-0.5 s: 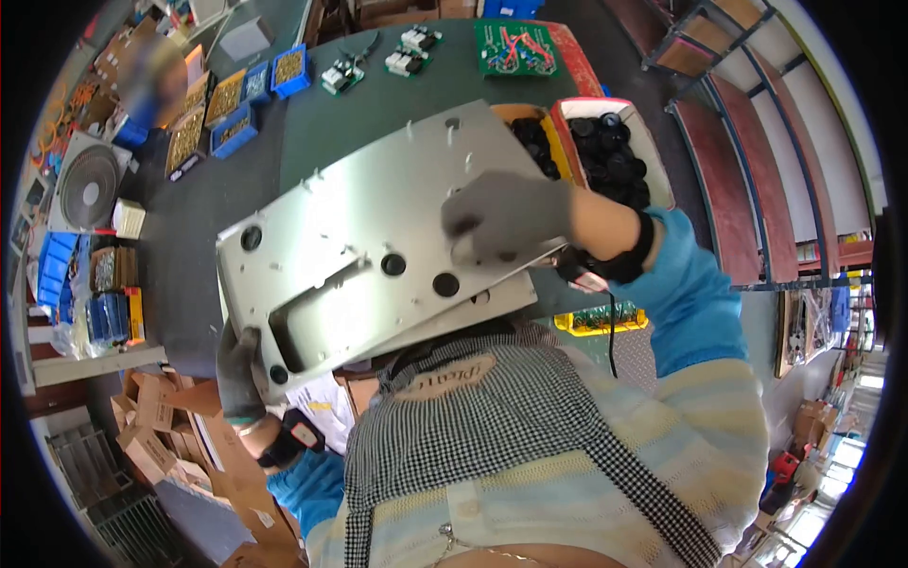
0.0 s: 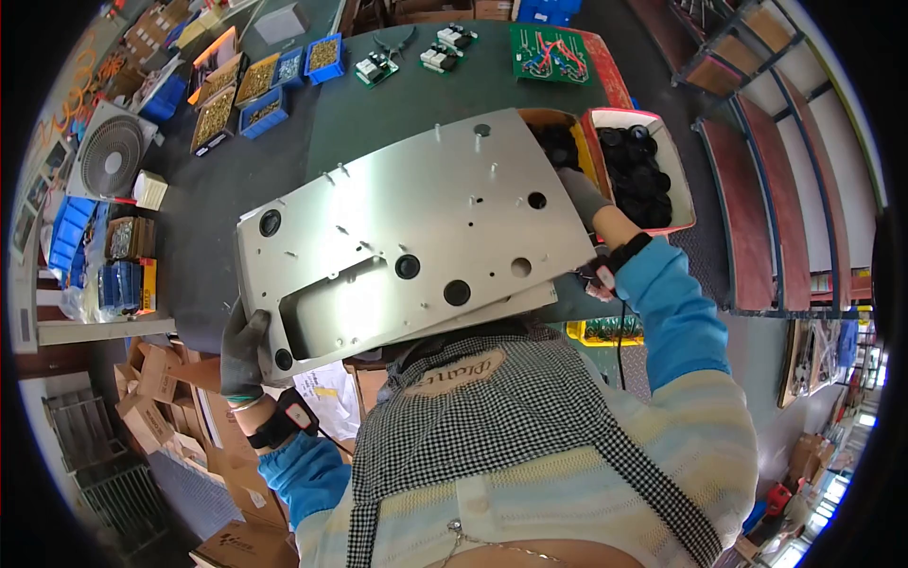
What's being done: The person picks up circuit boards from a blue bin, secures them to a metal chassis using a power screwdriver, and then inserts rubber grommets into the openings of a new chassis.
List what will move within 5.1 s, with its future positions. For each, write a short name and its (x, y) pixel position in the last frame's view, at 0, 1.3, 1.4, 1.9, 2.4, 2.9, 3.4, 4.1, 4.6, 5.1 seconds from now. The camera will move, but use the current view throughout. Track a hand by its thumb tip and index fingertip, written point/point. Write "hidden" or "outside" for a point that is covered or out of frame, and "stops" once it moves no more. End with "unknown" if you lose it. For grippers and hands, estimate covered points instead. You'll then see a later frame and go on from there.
silver metal chassis plate: (404, 236) (406, 238) (403, 238) (403, 237) (401, 233) (397, 226) (382, 230) (394, 233) (386, 229) (387, 229)
black rubber grommet: hidden hidden hidden hidden hidden hidden (568, 160) (504, 256) (507, 253) (510, 250)
right hand: (543, 197)/(543, 188) (534, 212)/(531, 188) (532, 204)/(530, 181) (531, 189)/(533, 176) (523, 195)/(536, 178) (548, 205)/(550, 197) (568, 162)/(566, 159) (511, 265)/(509, 249) (517, 255)/(503, 237) (508, 219)/(502, 204)

